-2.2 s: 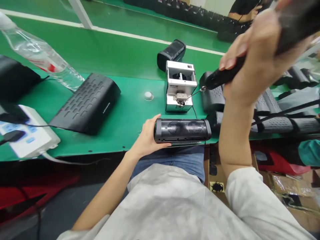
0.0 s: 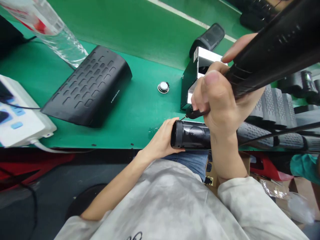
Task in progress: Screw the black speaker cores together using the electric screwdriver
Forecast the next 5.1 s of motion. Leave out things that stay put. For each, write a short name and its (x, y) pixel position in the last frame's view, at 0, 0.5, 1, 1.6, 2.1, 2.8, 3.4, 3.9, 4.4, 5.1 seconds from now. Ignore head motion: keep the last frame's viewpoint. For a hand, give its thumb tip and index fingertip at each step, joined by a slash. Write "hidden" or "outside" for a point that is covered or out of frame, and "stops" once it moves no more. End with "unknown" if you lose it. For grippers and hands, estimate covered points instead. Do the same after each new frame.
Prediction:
black speaker core: (194, 135) (195, 136) (200, 136) (201, 136) (201, 136) (196, 136) stops
black electric screwdriver: (255, 65) (302, 52) outside outside (308, 79) (269, 75) outside outside (314, 68) (302, 98)

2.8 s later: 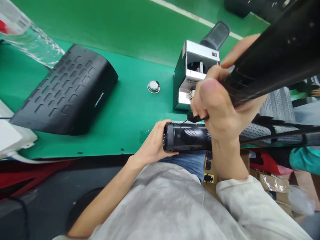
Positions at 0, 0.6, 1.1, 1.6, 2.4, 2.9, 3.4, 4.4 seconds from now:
black electric screwdriver: (255, 70) outside outside (312, 58) (299, 94) (313, 96) outside outside

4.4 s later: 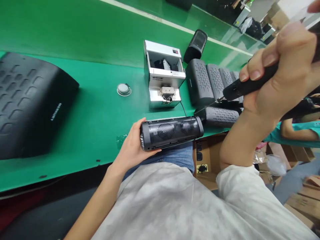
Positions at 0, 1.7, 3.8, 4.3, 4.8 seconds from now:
black electric screwdriver: (275, 70) (266, 57) (144, 171) hidden hidden
right hand: (287, 32)/(310, 7) (287, 1)/(295, 4) (119, 162)/(148, 155) unknown

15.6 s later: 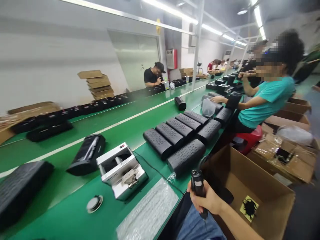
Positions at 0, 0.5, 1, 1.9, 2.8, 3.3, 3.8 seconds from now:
black electric screwdriver: (199, 191) (204, 190) (223, 176) (177, 171) (92, 199) outside (40, 236)
black speaker core: (22, 191) hidden hidden (152, 220) (151, 217) (149, 222) (147, 224)
right hand: (190, 200)/(188, 192) (197, 203)/(190, 190) (215, 190)/(211, 181) (171, 154)/(182, 160) (74, 183)/(69, 199) (23, 234)/outside outside/(55, 228)

